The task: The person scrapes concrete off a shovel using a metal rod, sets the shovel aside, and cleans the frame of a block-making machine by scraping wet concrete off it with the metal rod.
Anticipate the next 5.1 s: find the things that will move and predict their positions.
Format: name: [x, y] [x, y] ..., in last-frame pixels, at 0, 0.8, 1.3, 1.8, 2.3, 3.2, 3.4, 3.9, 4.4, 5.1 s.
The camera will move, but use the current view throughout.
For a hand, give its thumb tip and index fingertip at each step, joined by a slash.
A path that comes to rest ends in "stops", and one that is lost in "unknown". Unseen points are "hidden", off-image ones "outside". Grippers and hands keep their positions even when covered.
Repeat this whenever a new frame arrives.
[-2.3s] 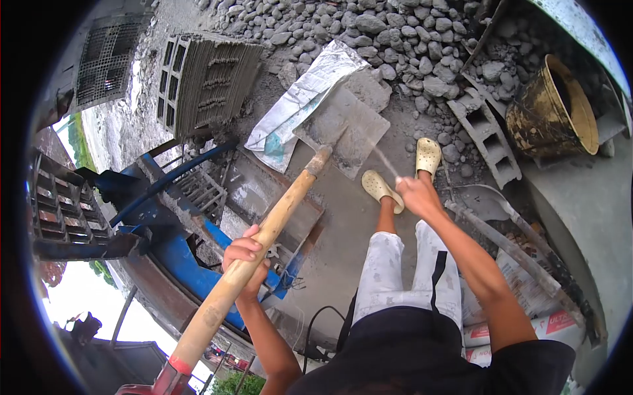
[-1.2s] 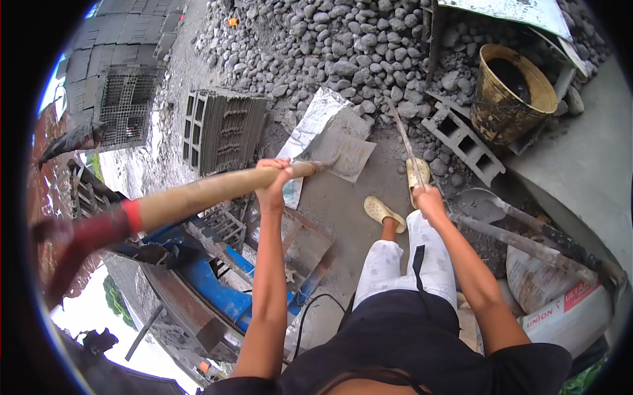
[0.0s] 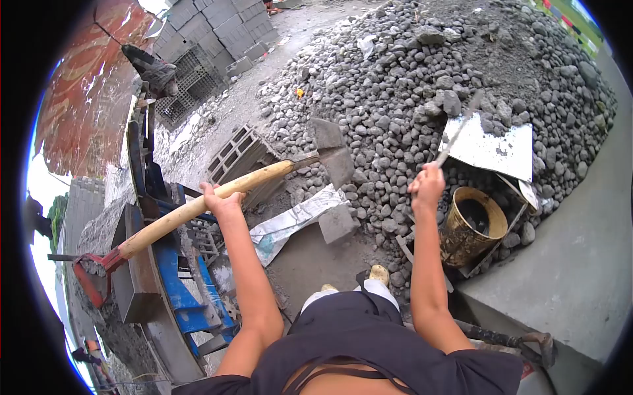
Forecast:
wooden shovel with red grip: [229, 190] [196, 246] [204, 289] [213, 370] outside outside outside outside outside [132, 351]
thin metal rod: [445, 153] [392, 207] [379, 240] [320, 263] [288, 318] [158, 382] [149, 375] outside [150, 376] [140, 310]
left hand: [202, 182]/[215, 188] [195, 249]/[192, 242] [218, 285]/[214, 287] [225, 374]/[218, 370] outside outside outside outside outside [135, 348]/[135, 349]
right hand: [430, 166]/[421, 170] [386, 227]/[385, 233] [387, 251]/[389, 258] [339, 275]/[342, 282] [305, 326]/[311, 320] [173, 393]/[174, 388] [163, 388]/[164, 383] outside [158, 383]/[162, 384] [145, 328]/[148, 329]

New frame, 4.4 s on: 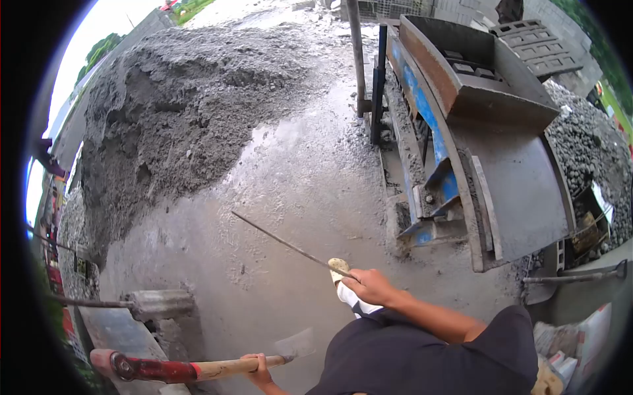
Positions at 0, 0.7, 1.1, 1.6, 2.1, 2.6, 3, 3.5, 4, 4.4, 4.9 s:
wooden shovel with red grip: [242, 366] [181, 173] [223, 100] [237, 78] [231, 91] [225, 93] [224, 92] [237, 109] [241, 88] [241, 80] [242, 77]
thin metal rod: [295, 248] [368, 106] [384, 66] [384, 115] [389, 102] [394, 96] [386, 84] [374, 93] [362, 104] [345, 102] [349, 87]
left hand: [260, 356]/[254, 358] [194, 170]/[191, 173] [233, 98]/[231, 100] [248, 76]/[245, 78] [241, 90]/[238, 91] [236, 92]/[233, 94] [234, 91]/[231, 93] [244, 104]/[242, 106] [248, 84]/[245, 86] [246, 76]/[244, 78] [248, 73]/[246, 75]
right hand: [342, 277]/[349, 280] [354, 137]/[356, 143] [361, 96]/[364, 97] [379, 124]/[381, 131] [379, 117]/[382, 124] [385, 119]/[389, 124] [372, 109]/[376, 115] [358, 113]/[351, 119] [341, 119]/[335, 124] [326, 103]/[322, 104] [329, 89]/[328, 90]

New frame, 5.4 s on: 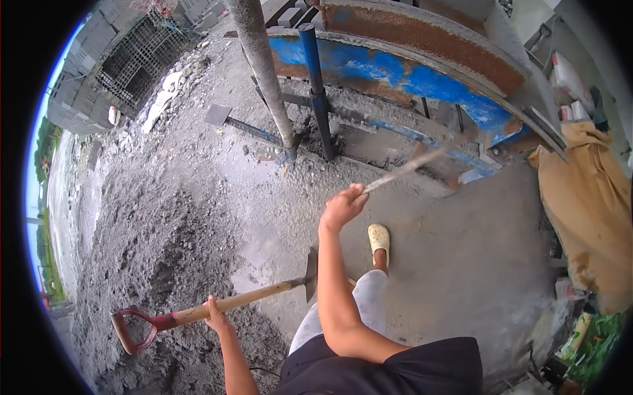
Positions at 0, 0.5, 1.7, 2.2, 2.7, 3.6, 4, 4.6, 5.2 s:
wooden shovel with red grip: [215, 308] [216, 310] [217, 309] [217, 310] [220, 311] [223, 310] [287, 318] hidden hidden
thin metal rod: [398, 172] [395, 174] [347, 143] [391, 150] [364, 160] [355, 142] [418, 271] [465, 315] [481, 355]
left hand: [210, 297]/[208, 301] [212, 298]/[210, 300] [212, 296]/[210, 300] [211, 297]/[210, 300] [214, 299]/[213, 303] [226, 301]/[219, 302] [285, 281]/[279, 275] [462, 288]/[467, 279] [500, 317]/[502, 313]
right hand: [352, 184]/[346, 184] [350, 181]/[346, 183] [335, 176]/[334, 181] [356, 175]/[351, 179] [343, 179]/[342, 183] [353, 193]/[353, 198] [410, 300]/[408, 302] [443, 321]/[440, 320] [465, 353]/[462, 351]

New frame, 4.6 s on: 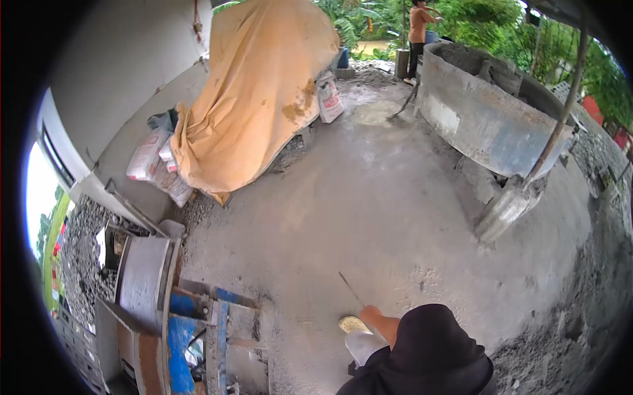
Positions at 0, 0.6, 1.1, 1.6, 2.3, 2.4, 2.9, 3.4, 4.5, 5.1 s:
wooden shovel with red grip: hidden hidden [309, 298] [279, 313] [218, 322] [218, 322] [224, 318] [233, 311] stops
thin metal rod: [353, 292] [393, 243] [451, 309] [436, 313] [430, 313] [423, 305] [373, 285] [328, 312] outside outside
left hand: [304, 356]/[297, 352] [334, 277]/[332, 272] [313, 289]/[311, 284] [278, 306]/[277, 302] [231, 321]/[226, 322] [230, 318]/[225, 322] [233, 318]/[231, 323] [319, 384]/[321, 383] outside outside
right hand: [363, 317]/[365, 317] [394, 271]/[393, 272] [436, 319]/[434, 323] [422, 330]/[420, 335] [414, 345]/[419, 339] [412, 338]/[414, 334] [380, 301]/[381, 304] [347, 311]/[352, 312] [289, 387]/[292, 383] [278, 387]/[269, 389]

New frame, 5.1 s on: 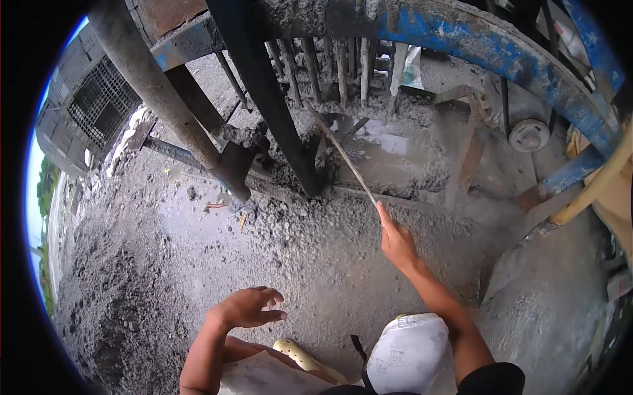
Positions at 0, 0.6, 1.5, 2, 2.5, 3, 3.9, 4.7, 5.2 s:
thin metal rod: [352, 167] [340, 158] [342, 142] [334, 153] [331, 144] [324, 137] [347, 159] [345, 143] [348, 153]
left hand: [286, 317]/[279, 301] [280, 327]/[272, 308] [267, 330]/[261, 311] [265, 325]/[260, 307] [309, 267]/[305, 255] [348, 191]/[361, 197] [363, 188]/[378, 204] [358, 162]/[373, 176] [363, 173]/[381, 189]
right hand: [385, 227]/[383, 204] [367, 224]/[366, 199] [362, 221]/[360, 199] [364, 218]/[361, 194] [349, 217]/[354, 190] [354, 234]/[352, 212] [381, 234]/[377, 214] [379, 200]/[373, 179] [389, 220]/[382, 200]

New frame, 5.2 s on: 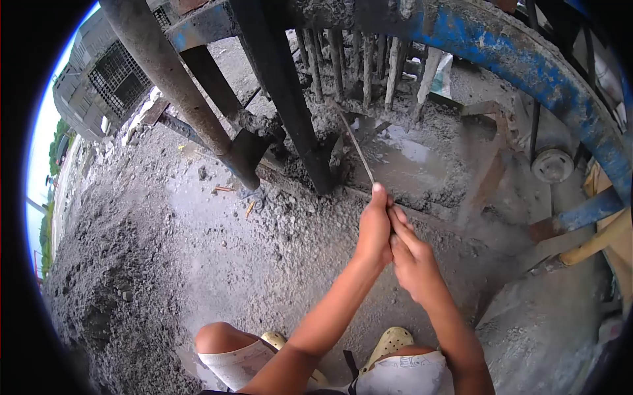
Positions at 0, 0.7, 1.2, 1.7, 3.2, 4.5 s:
thin metal rod: [363, 160] [356, 152] [346, 138] [345, 162] [337, 157] [329, 136]
left hand: [376, 184]/[393, 204] [373, 178]/[388, 198] [360, 160]/[375, 178] [359, 183]/[379, 202] [353, 175]/[368, 191] [346, 150]/[359, 166]
right hand: [396, 238]/[392, 215] [387, 232]/[386, 208] [377, 212]/[373, 188] [378, 241]/[375, 211] [366, 234]/[366, 209] [356, 205]/[356, 181]

